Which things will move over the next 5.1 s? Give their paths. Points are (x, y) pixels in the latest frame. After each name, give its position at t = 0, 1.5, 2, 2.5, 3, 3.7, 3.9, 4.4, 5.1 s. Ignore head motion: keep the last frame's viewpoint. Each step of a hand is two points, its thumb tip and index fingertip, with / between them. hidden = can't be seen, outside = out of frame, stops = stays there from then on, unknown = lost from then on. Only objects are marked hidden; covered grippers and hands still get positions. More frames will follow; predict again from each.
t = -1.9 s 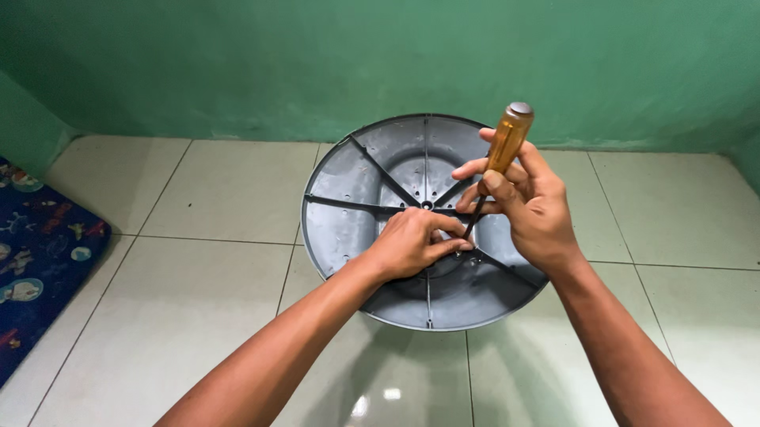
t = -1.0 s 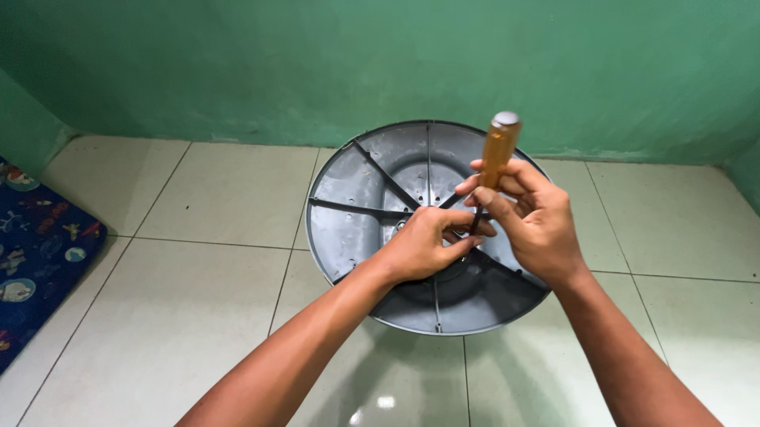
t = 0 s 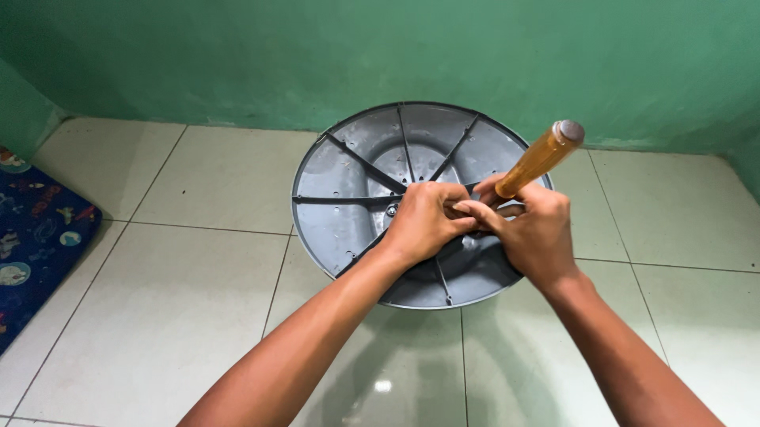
round gray plastic fan base: (422, 206) (422, 210) (417, 209) (426, 199) (432, 202) (441, 209) (441, 209) (443, 210) (428, 209)
screwdriver with amber handle: (517, 179) (633, 129) (581, 174) (582, 176) (589, 176) (543, 138) (526, 140) (634, 113) (588, 166)
left hand: (472, 221)/(464, 210) (459, 226)/(453, 220) (455, 220)/(452, 214) (379, 196)/(384, 185) (351, 185)/(327, 141) (359, 198)/(336, 155) (359, 197)/(337, 155) (368, 208)/(359, 158) (448, 211)/(449, 198)
right hand: (468, 205)/(482, 188) (610, 156)/(604, 161) (531, 206)/(556, 201) (538, 213)/(561, 205) (546, 213)/(567, 206) (509, 166)/(506, 163) (495, 164)/(492, 164) (611, 132)/(600, 146) (542, 201)/(567, 194)

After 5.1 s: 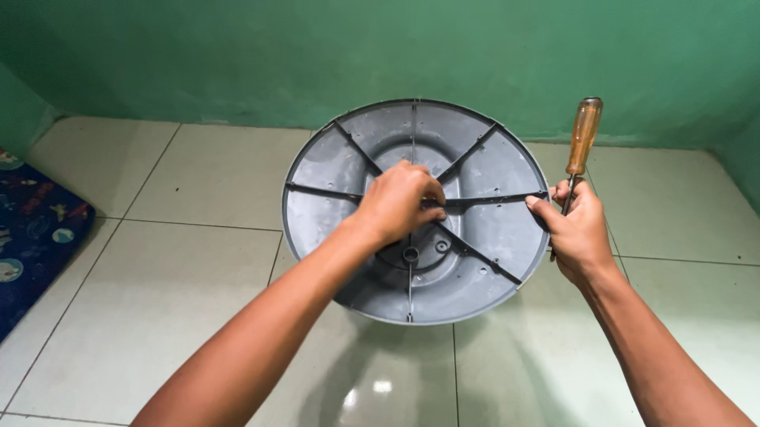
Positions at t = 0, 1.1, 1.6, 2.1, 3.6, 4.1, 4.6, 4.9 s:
round gray plastic fan base: (416, 210) (415, 211) (416, 213) (416, 217) hidden hidden (411, 219) (405, 221)
screwdriver with amber handle: (576, 167) (574, 169) (573, 169) (575, 170) (462, 131) (461, 132) (454, 143) (441, 149)
left hand: (435, 213)/(437, 200) (452, 219)/(437, 201) (437, 213)/(441, 209) (431, 191)/(432, 183) unknown
right hand: (530, 202)/(555, 195) (530, 201)/(554, 195) (530, 200)/(554, 194) (532, 201)/(555, 196) (432, 157)/(431, 155) (432, 159)/(430, 155) (422, 174)/(429, 158) (416, 179)/(411, 159)

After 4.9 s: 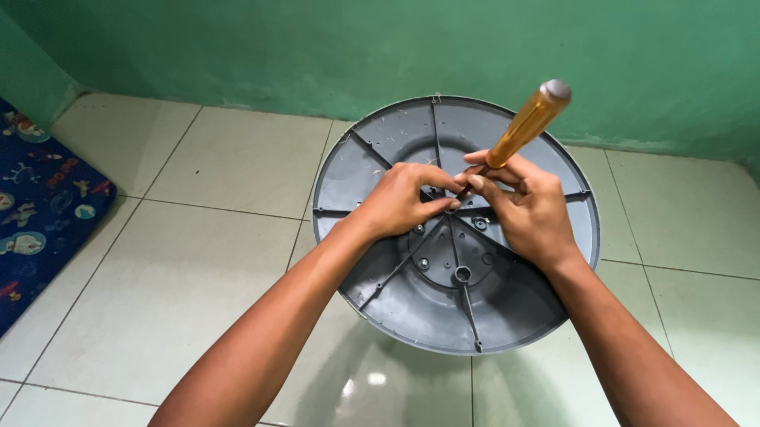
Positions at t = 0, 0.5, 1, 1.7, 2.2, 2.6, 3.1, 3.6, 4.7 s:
screwdriver with amber handle: (505, 149) (494, 152) (481, 149) (517, 132) (548, 125) (522, 138) (500, 148) (493, 154) (670, 141)
left hand: (456, 204)/(462, 189) (458, 205)/(456, 191) (461, 206)/(462, 190) (456, 214)/(455, 200) (437, 190)/(447, 184) (439, 201)/(450, 187) (413, 224)/(428, 202) (426, 227)/(429, 219) (422, 231)/(421, 225)
right hand: (476, 180)/(470, 159) (468, 183)/(479, 159) (468, 181)/(467, 165) (485, 166)/(489, 145) (515, 147)/(516, 132) (487, 169)/(489, 154) (470, 183)/(473, 166) (465, 188)/(466, 171) (637, 153)/(640, 160)

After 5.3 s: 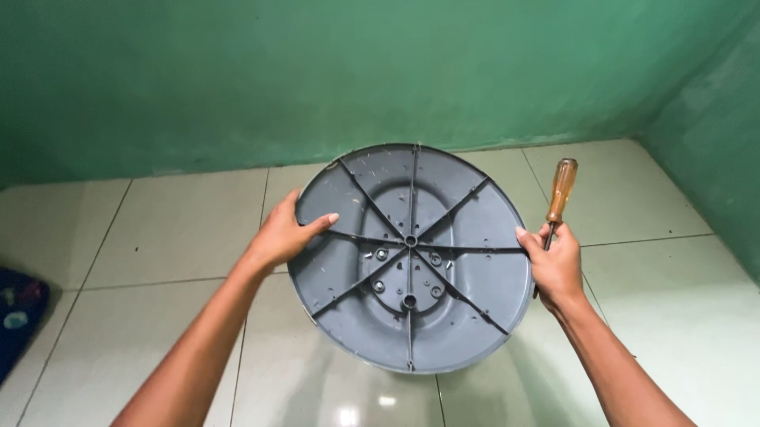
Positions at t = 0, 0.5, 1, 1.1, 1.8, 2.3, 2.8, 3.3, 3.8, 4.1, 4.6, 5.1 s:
round gray plastic fan base: (411, 255) (399, 257) (390, 275) (392, 275) (400, 263) (399, 264) (401, 265) (401, 263) (398, 270) (399, 269) (399, 269) (397, 261)
screwdriver with amber handle: (556, 212) (565, 253) (601, 268) (599, 254) (420, 221) (408, 221) (409, 223) (376, 223) (379, 216) (382, 214) (379, 218) (385, 219)
left hand: (336, 218)/(309, 191) (326, 214)/(316, 181) (326, 234)/(328, 183) (326, 236)/(326, 185) (327, 239)/(312, 193) stops
right hand: (520, 231)/(539, 234) (522, 262)/(543, 271) (578, 272)/(569, 282) (580, 258)/(569, 269) (390, 228)/(395, 227) (380, 234)/(386, 231) (380, 235)/(385, 232) (354, 240)/(354, 231) (369, 235)/(371, 221) (371, 234)/(373, 221) (368, 236)/(373, 225) (360, 236)/(365, 226)

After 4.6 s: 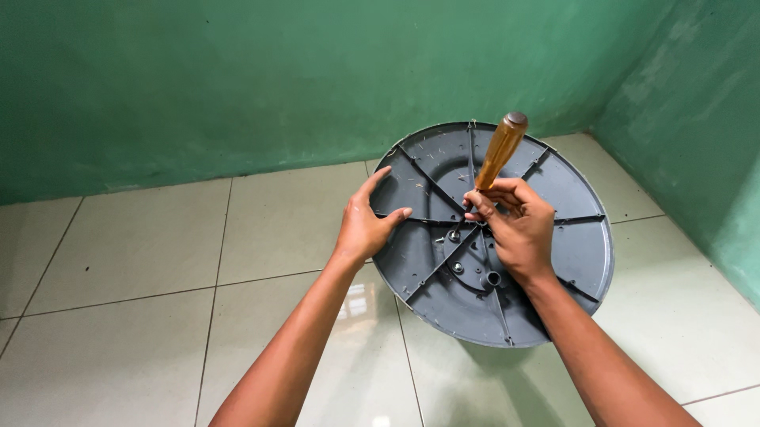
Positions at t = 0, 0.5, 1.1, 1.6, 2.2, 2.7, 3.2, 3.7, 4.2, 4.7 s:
round gray plastic fan base: (488, 232) (482, 227) (486, 230) (484, 229) (484, 229) (484, 229) (477, 225) stops
screwdriver with amber handle: (486, 178) (494, 178) (486, 175) (489, 171) (512, 150) (518, 170) (538, 178) (559, 183) (561, 182) (540, 180)
small silver screw: (454, 236) (450, 232) (450, 235) (449, 233) (455, 219) (455, 217) (458, 213) (465, 205) (469, 211) (450, 208)
left hand: (410, 215)/(387, 167) (404, 213)/(379, 169) (406, 215)/(383, 168) (406, 214)/(382, 168) (407, 215)/(382, 169) (405, 215)/(381, 170) (400, 212)/(374, 169) stops
right hand: (476, 197)/(477, 187) (469, 197)/(470, 187) (462, 200)/(474, 170) (465, 197)/(480, 161) (493, 176)/(512, 147) (489, 184)/(520, 168) (504, 186)/(535, 177) (522, 183)/(550, 174) (525, 183)/(551, 179) (507, 183)/(532, 174)

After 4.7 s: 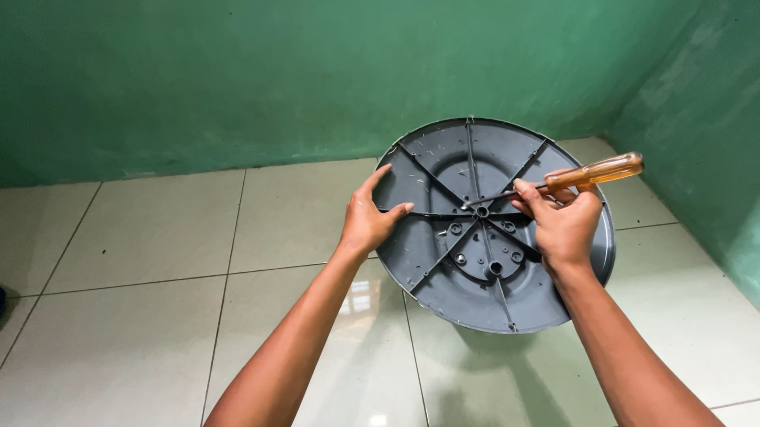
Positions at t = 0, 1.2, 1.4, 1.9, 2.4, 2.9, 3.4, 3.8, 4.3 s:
round gray plastic fan base: (489, 223) (484, 218) (483, 218) (484, 217) (484, 216) (483, 212) (473, 219) (478, 213) (476, 212)
screwdriver with amber handle: (558, 181) (519, 197) (518, 197) (517, 200) (508, 186) (494, 175) stops
left hand: (411, 208)/(387, 165) (408, 205)/(383, 164) (408, 205)/(383, 164) (408, 205)/(382, 164) (407, 204)/(381, 164) (406, 199)/(379, 161) (454, 259)/(450, 229) (450, 255)/(456, 237) (455, 251)/(455, 238)
right hand: (524, 184)/(550, 176) (495, 212)/(511, 191) (493, 213)/(507, 191) (490, 219)/(497, 195) (490, 208)/(488, 193) (486, 204)/(482, 188) (478, 210)/(481, 191) (473, 209)/(472, 190) (483, 202)/(491, 182)

